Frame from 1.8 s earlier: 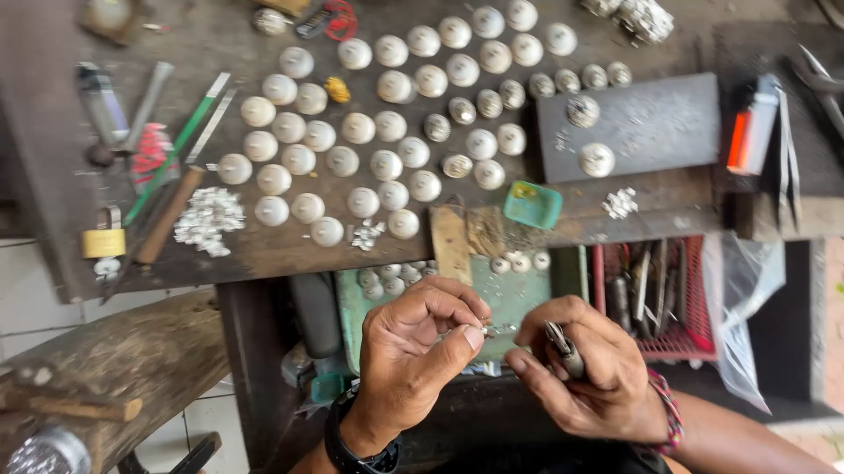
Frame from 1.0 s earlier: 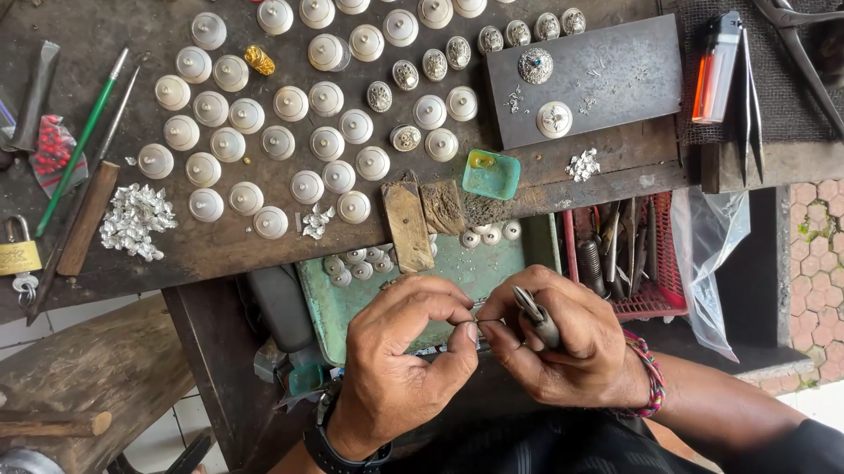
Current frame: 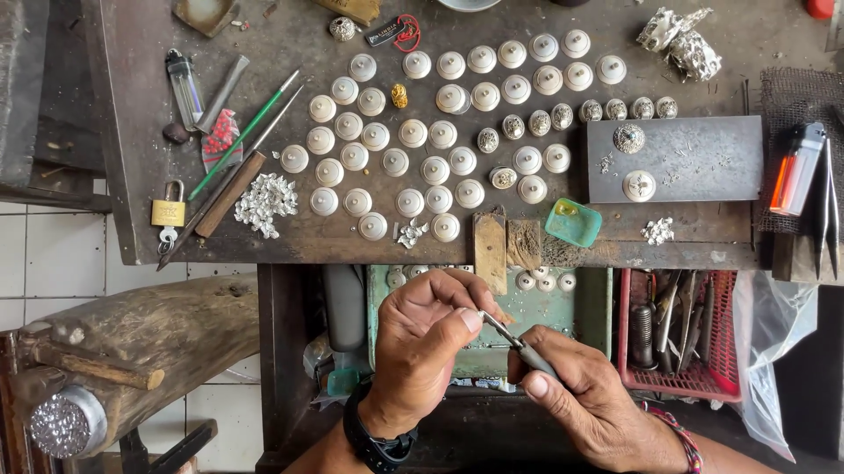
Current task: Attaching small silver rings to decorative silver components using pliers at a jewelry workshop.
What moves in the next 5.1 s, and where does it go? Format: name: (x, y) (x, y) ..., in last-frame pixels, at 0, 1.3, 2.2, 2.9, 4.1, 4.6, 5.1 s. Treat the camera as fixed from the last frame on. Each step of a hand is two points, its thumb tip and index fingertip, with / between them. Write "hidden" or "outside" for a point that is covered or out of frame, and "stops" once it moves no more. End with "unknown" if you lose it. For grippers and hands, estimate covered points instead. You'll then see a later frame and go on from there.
grey-handled pliers: (526, 352) (526, 352) (629, 368) (610, 362) (531, 353) stops
tiny silver component with wire: (480, 315) (478, 314) (551, 354) (547, 341) (486, 312) stops
left hand: (473, 319)/(471, 322) (473, 316)/(469, 322) (543, 353)/(543, 360) (541, 338)/(538, 345) (481, 313)/(478, 320) stops
right hand: (533, 378)/(517, 387) (528, 377)/(550, 390) (562, 365)/(620, 336) (560, 359)/(614, 377) (534, 379)/(528, 392) (533, 379)/(535, 388) (533, 381)/(540, 393)

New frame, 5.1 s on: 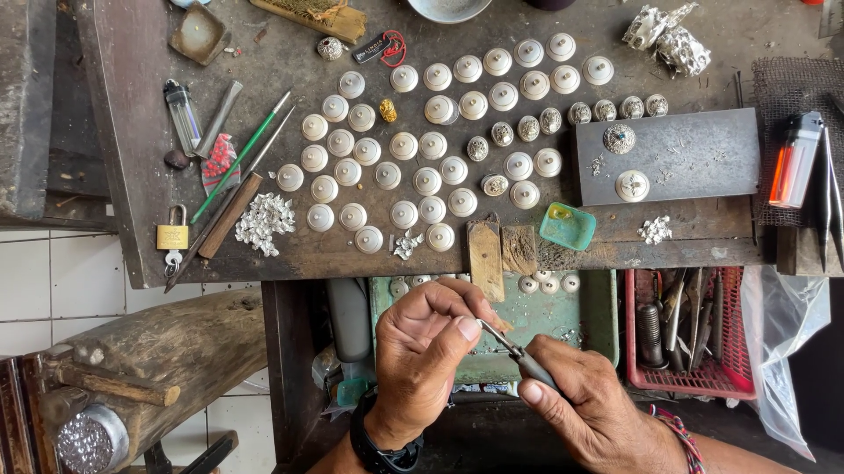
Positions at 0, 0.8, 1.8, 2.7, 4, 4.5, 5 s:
grey-handled pliers: (525, 359) (605, 383) (802, 186) (755, 201) (756, 204) (712, 272) (595, 383)
left hand: (472, 322)/(470, 330) (542, 358)/(534, 368) (524, 362)/(537, 346) (553, 339)/(556, 341) (420, 239)/(435, 233) (454, 269)/(459, 264) (540, 331)/(546, 336)
right hand: (529, 386)/(540, 398) (558, 375)/(606, 393) (718, 224)/(763, 254) (700, 228)/(734, 255) (678, 229)/(698, 245) (650, 280)/(689, 317) (624, 387)/(611, 376)

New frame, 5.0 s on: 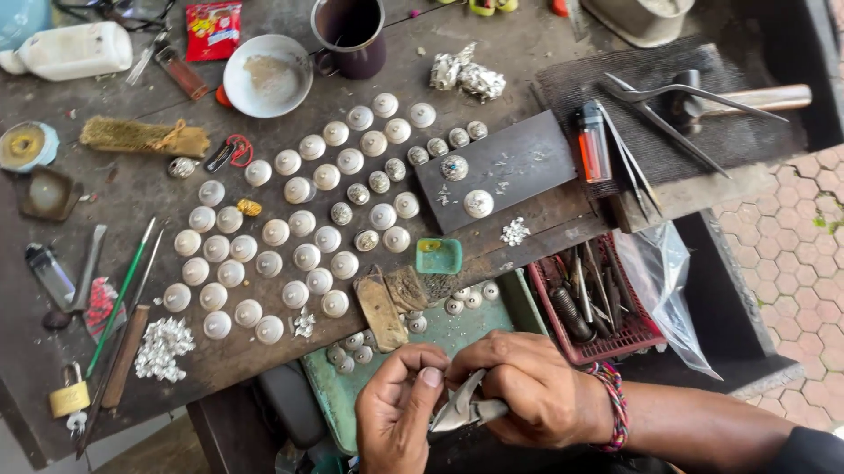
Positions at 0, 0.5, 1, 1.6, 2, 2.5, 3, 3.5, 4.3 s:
grey-handled pliers: (467, 409) (484, 394) (491, 394) (492, 377) (455, 357) (419, 391) (421, 391) (425, 391) (435, 385)
tiny silver component with wire: hidden hidden hidden (445, 391) (401, 383) (343, 381) (348, 381) (348, 382) (358, 383)
left hand: (433, 368)/(444, 369) (433, 394)/(448, 341) (451, 388)/(459, 381) (444, 386)/(444, 392) (399, 386)/(395, 393) (342, 385)/(338, 396) (345, 386)/(341, 397) (347, 386)/(344, 396) (356, 385)/(354, 395)
right hand: (484, 408)/(486, 395) (500, 391)/(509, 376) (485, 392)/(497, 393) (454, 388)/(474, 376) (441, 389)/(462, 390) (415, 414)/(419, 416) (417, 416)/(420, 414) (422, 416)/(444, 414) (430, 413)/(443, 404)

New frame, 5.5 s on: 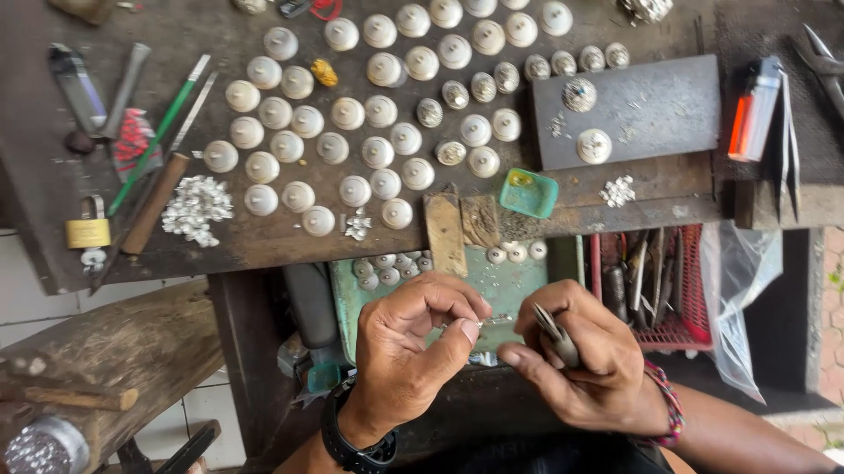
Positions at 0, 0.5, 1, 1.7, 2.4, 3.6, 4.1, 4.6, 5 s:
grey-handled pliers: (558, 338) (484, 333) (486, 332) (504, 333) (572, 322) (485, 339) (485, 335) (490, 334) (506, 337)
tiny silver component with wire: (480, 324) (424, 306) (426, 305) (432, 309) (516, 331) (427, 308) (427, 306) (427, 306) (436, 313)
left hand: (471, 322)/(474, 330) (415, 304)/(415, 312) (418, 305)/(417, 313) (424, 305)/(426, 317) (510, 329)/(509, 333) (421, 312)/(418, 321) (421, 312)/(421, 317) (424, 310)/(421, 316) (429, 314)/(429, 324)
right hand: (505, 353)/(571, 357) (486, 361)/(479, 370) (490, 360)/(489, 375) (502, 359)/(514, 358) (527, 329)/(558, 344) (490, 369)/(478, 372) (491, 364)/(486, 371) (495, 360)/(515, 369) (502, 368)/(504, 363)

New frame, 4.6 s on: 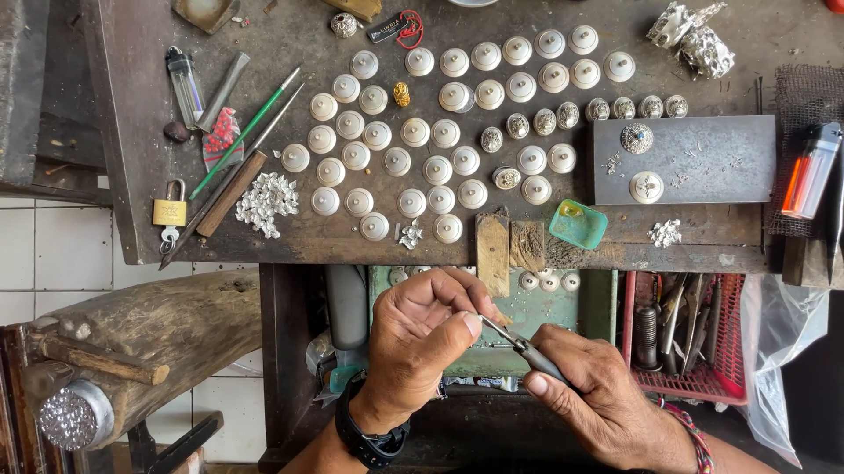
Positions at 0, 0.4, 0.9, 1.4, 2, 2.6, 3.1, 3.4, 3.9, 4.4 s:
grey-handled pliers: (530, 353) (549, 357) (540, 351) (527, 354) (524, 355) (530, 356) (619, 375) (619, 361) (613, 361) (747, 230)
tiny silver component with wire: (480, 316) (488, 323) (492, 319) (487, 314) (486, 313) (484, 314) (544, 355) (546, 352) (555, 349) hidden
left hand: (476, 319)/(472, 325) (481, 324)/(479, 333) (484, 322)/(483, 326) (481, 318)/(480, 322) (480, 319)/(478, 321) (476, 319)/(478, 321) (536, 357)/(537, 360) (533, 351)/(537, 358) (540, 348)/(545, 356) (558, 343)/(556, 328)
right hand: (535, 377)/(550, 390) (545, 385)/(542, 383) (552, 378)/(527, 386) (538, 381)/(519, 390) (534, 381)/(524, 391) (537, 382)/(548, 394) (555, 366)/(613, 357) (555, 361)/(605, 360) (569, 354)/(609, 369) (719, 239)/(724, 241)

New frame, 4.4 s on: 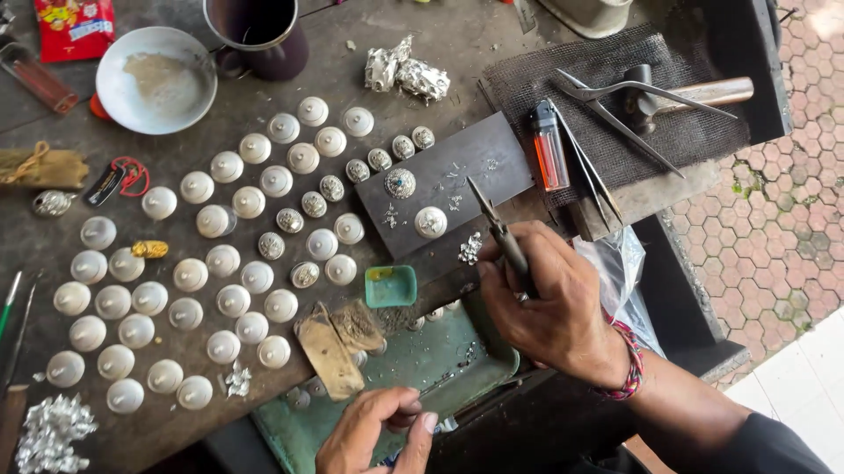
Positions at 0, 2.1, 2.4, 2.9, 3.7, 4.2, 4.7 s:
grey-handled pliers: (506, 242) hidden hidden hidden (456, 451) (463, 435) (443, 430)
tiny silver component with wire: hidden hidden (223, 389) (292, 411) (401, 445) (402, 436) (382, 449)
left hand: (424, 410)/(418, 395) (184, 415)/(190, 402) (217, 400)/(211, 395) (225, 425)/(208, 430) (390, 444)/(371, 435) (388, 441)/(381, 431) (375, 450)/(378, 451)
right hand: (491, 259)/(494, 261) (513, 250)/(513, 244) (505, 255)/(509, 246) (492, 264)/(497, 257) (411, 452)/(464, 447) (419, 440)/(464, 436) (407, 462)/(457, 446)

